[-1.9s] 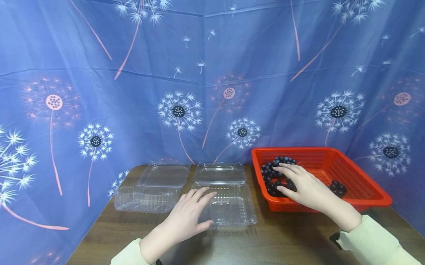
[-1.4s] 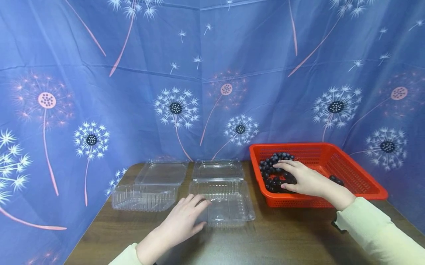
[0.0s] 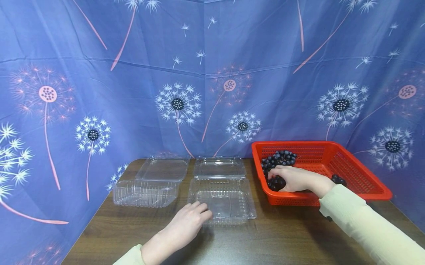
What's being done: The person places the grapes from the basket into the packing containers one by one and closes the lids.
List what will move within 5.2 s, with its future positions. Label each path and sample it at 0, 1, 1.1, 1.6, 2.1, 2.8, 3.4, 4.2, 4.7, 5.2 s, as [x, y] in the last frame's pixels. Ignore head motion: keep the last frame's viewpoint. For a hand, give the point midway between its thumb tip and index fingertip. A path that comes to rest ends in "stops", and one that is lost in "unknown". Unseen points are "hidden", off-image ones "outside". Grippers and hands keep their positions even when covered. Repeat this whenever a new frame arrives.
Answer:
large bunch of black grapes: [278, 183] [277, 183] [277, 183] [279, 183] [281, 182] [283, 180] [287, 178] [290, 173] [292, 172] [293, 169]
right hand: [277, 189] [282, 187] [283, 186] [286, 184] [288, 182] [293, 178] [296, 172] [297, 165] [299, 162] [300, 158]

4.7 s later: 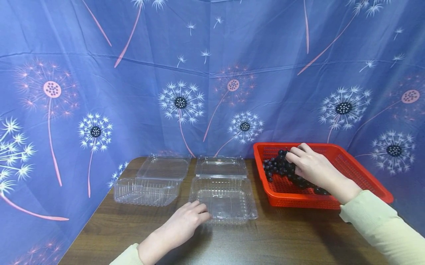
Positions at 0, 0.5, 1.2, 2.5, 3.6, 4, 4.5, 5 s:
large bunch of black grapes: [294, 174] [296, 171] [293, 163] [283, 149] [271, 144] [267, 142] [260, 141] [251, 153]
right hand: [301, 164] [302, 159] [302, 152] [291, 137] [279, 131] [277, 128] [270, 127] [255, 138]

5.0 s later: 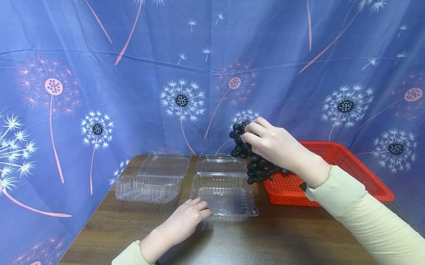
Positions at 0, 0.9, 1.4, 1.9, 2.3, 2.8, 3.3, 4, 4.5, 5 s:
large bunch of black grapes: [251, 153] [240, 165] [238, 170] [233, 177] [228, 185] [224, 190] [221, 194] [221, 197] stops
right hand: [255, 139] [240, 150] [238, 156] [229, 164] [223, 168] [218, 176] [214, 178] [215, 180] [211, 183] [209, 186]

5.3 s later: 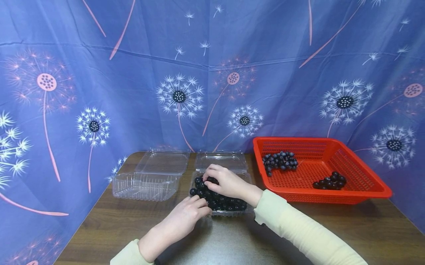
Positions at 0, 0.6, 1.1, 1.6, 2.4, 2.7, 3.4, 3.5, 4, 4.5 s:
right hand: [207, 184] [211, 182] [216, 180] [226, 182] [246, 197] [252, 201] [262, 207] stops

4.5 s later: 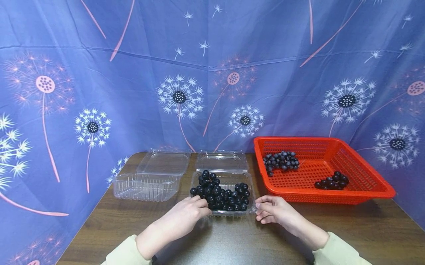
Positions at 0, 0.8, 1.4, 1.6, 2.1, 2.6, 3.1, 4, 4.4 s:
left hand: [207, 216] [209, 202] [211, 185] [212, 177] [215, 158] [220, 143] [218, 134] [206, 149] [204, 154]

